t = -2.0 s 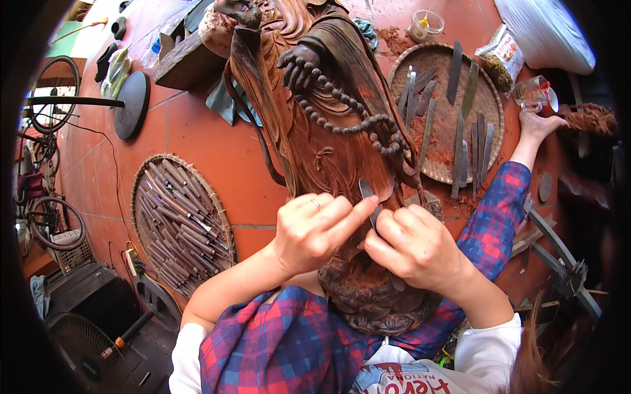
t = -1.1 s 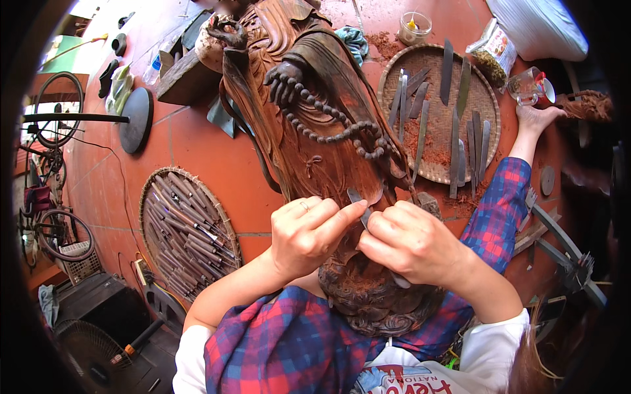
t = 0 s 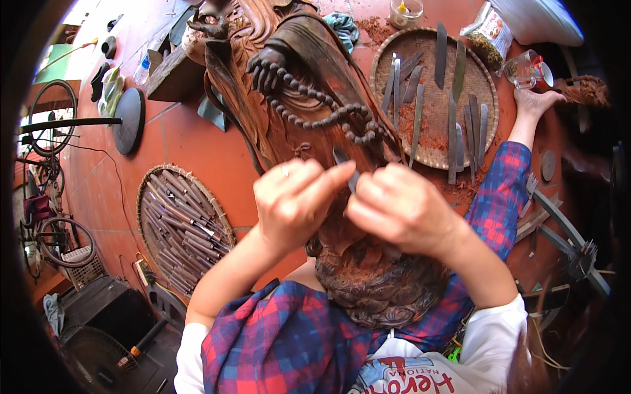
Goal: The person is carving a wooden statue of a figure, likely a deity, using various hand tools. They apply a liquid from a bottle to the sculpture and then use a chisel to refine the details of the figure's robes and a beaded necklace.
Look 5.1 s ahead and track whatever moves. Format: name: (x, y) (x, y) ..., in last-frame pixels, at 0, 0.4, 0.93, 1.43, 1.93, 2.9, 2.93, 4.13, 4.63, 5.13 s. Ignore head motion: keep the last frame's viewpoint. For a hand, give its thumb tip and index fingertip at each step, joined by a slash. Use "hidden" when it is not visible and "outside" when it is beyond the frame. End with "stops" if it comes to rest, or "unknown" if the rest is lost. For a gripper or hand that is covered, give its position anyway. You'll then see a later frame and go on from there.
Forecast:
short round-tipped steel scraper blade: (365, 195) (363, 224) (363, 192) (372, 209) (360, 217) (356, 235) (357, 234) (354, 238) (352, 231) (358, 208)
left hand: (331, 182)/(347, 166) (336, 212)/(351, 193) (333, 187)/(348, 170) (337, 188)/(351, 173) (331, 202)/(347, 186) (336, 222)/(350, 198) (335, 222)/(351, 198) (336, 218)/(346, 203) (328, 223)/(346, 197) (331, 205)/(348, 179)
right hand: (365, 220)/(363, 209) (363, 244)/(363, 233) (368, 224)/(368, 212) (376, 226)/(373, 213) (360, 235)/(359, 223) (357, 256)/(363, 247) (360, 255)/(365, 246) (354, 263)/(353, 249) (351, 253)/(348, 237) (357, 243)/(358, 227)

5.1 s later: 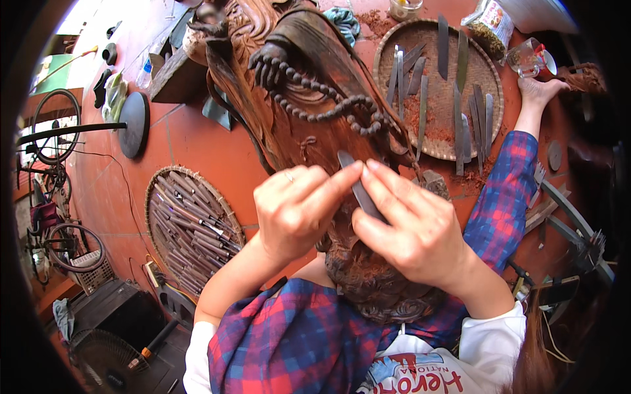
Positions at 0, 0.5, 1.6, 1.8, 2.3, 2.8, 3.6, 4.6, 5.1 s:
short round-tipped steel scraper blade: (367, 201) (359, 227) (355, 229) (357, 219) (371, 206) (369, 226) (369, 200) (368, 208) (370, 207)
left hand: (340, 198)/(356, 172) (340, 212)/(354, 191) (342, 212)/(349, 194) (344, 204)/(353, 185) (349, 199)/(357, 182) (348, 209)/(356, 192) (345, 194)/(354, 175) (350, 193)/(353, 180) (347, 204)/(357, 181)
right hand: (367, 236)/(367, 220) (358, 248)/(362, 238) (354, 247)/(360, 241) (356, 243)/(361, 236) (372, 238)/(372, 226) (369, 246)/(372, 235) (369, 233)/(370, 222) (373, 234)/(374, 224) (368, 236)/(368, 225)

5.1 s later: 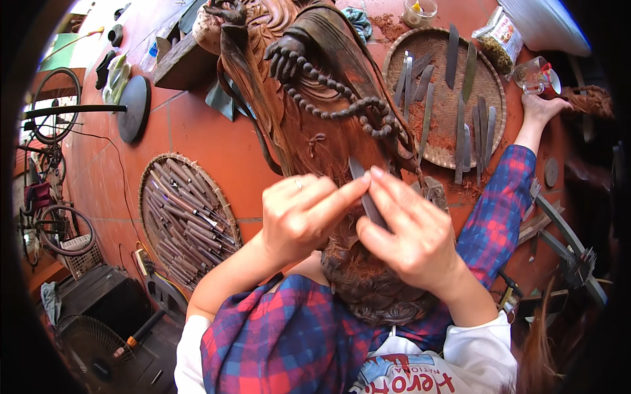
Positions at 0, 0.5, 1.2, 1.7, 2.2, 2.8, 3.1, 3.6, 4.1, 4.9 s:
short round-tipped steel scraper blade: (372, 208) (377, 222) (381, 221) (376, 227) (367, 183) (376, 227) (377, 224) (371, 215) (371, 226) (378, 218)
left hand: (348, 203)/(361, 182) (357, 206)/(364, 191) (357, 204)/(368, 186) (351, 221)/(363, 192) (353, 168)/(356, 147) (352, 206)/(360, 186) (351, 206)/(358, 189) (347, 197)/(357, 181) (344, 214)/(356, 195) (348, 242)/(366, 182)
right hand: (368, 237)/(369, 226) (377, 238)/(378, 231) (382, 237)/(382, 227) (350, 270)/(353, 239) (345, 279)/(378, 237) (355, 308)/(391, 270) (360, 310)/(392, 268) (352, 304)/(383, 265) (364, 244)/(362, 227) (375, 238)/(371, 225)

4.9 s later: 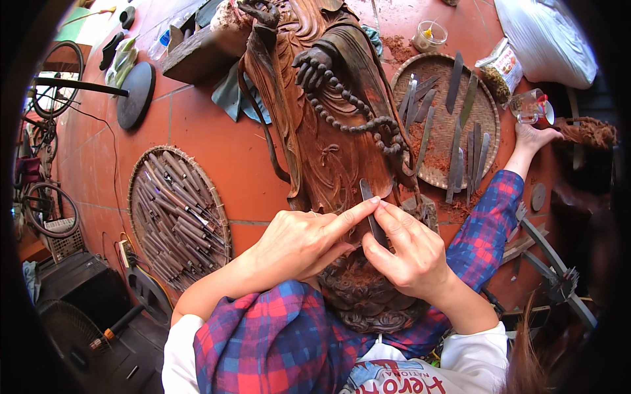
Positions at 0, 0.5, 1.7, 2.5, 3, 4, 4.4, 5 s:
short round-tipped steel scraper blade: (378, 229) (374, 217) (372, 234) (365, 241) (369, 232) (343, 288) (310, 282) (353, 296)
left hand: (346, 250)/(370, 194) (349, 258)/(371, 180) (339, 273)/(369, 197) (343, 273)/(372, 198) (346, 273)/(376, 198) (338, 265)/(348, 248) (315, 243)/(320, 245) (359, 280)/(358, 267)
right hand: (374, 247)/(372, 235) (373, 246)/(373, 234) (366, 256)/(364, 246) (371, 247)/(365, 242) (372, 249)/(365, 241) (329, 339)/(311, 344) outside (364, 293)/(371, 269)

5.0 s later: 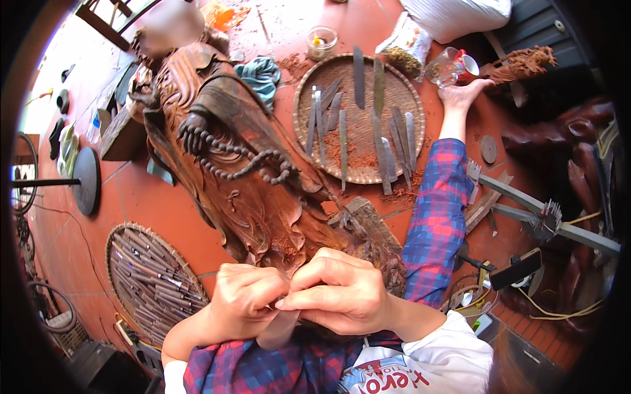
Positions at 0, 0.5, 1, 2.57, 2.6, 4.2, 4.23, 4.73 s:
short round-tipped steel scraper blade: (283, 317) (358, 157) stops
long dark steel scraper with square end: (401, 138) (401, 138) (401, 136) (310, 322) (305, 324) (252, 236) (254, 239) (249, 238)
left hand: (297, 300)/(288, 290) (366, 391)/(337, 327) outside (301, 249)/(297, 224) (298, 246)/(295, 224) (267, 205)/(259, 190) (269, 209)/(261, 194) (267, 205)/(262, 191)
right hand: (296, 312)/(282, 291) (355, 150)/(363, 153) (386, 142)/(389, 144) (319, 349)/(297, 334) (319, 353)/(300, 333) (252, 290)/(289, 260) (253, 292)/(290, 263) (255, 287)/(290, 255)

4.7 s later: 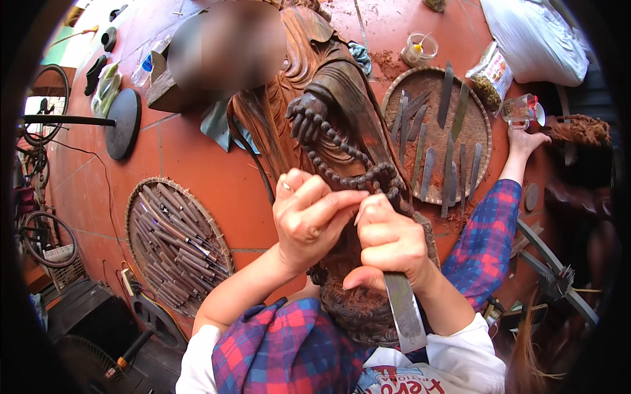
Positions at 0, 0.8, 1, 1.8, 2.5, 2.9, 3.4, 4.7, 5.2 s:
long dark steel scraper with square end: (393, 271) (398, 268) (401, 278) (391, 275) (401, 287) (399, 285) (384, 292) (398, 292) (395, 284)
left hand: (356, 210)/(361, 198) (356, 211)/(361, 199) (359, 221)/(364, 210) (360, 221)/(364, 209) (360, 236)/(369, 224) (356, 229)/(366, 216) (353, 238)/(362, 226) (357, 237)/(366, 226) (353, 231)/(365, 217)
right hand: (339, 298)/(380, 272) (342, 297)/(383, 270) (346, 304)/(386, 280) (341, 302)/(383, 281) (351, 317)/(391, 292) (345, 310)/(383, 288) (335, 317)/(373, 300) (345, 318)/(382, 295) (344, 310)/(381, 288)

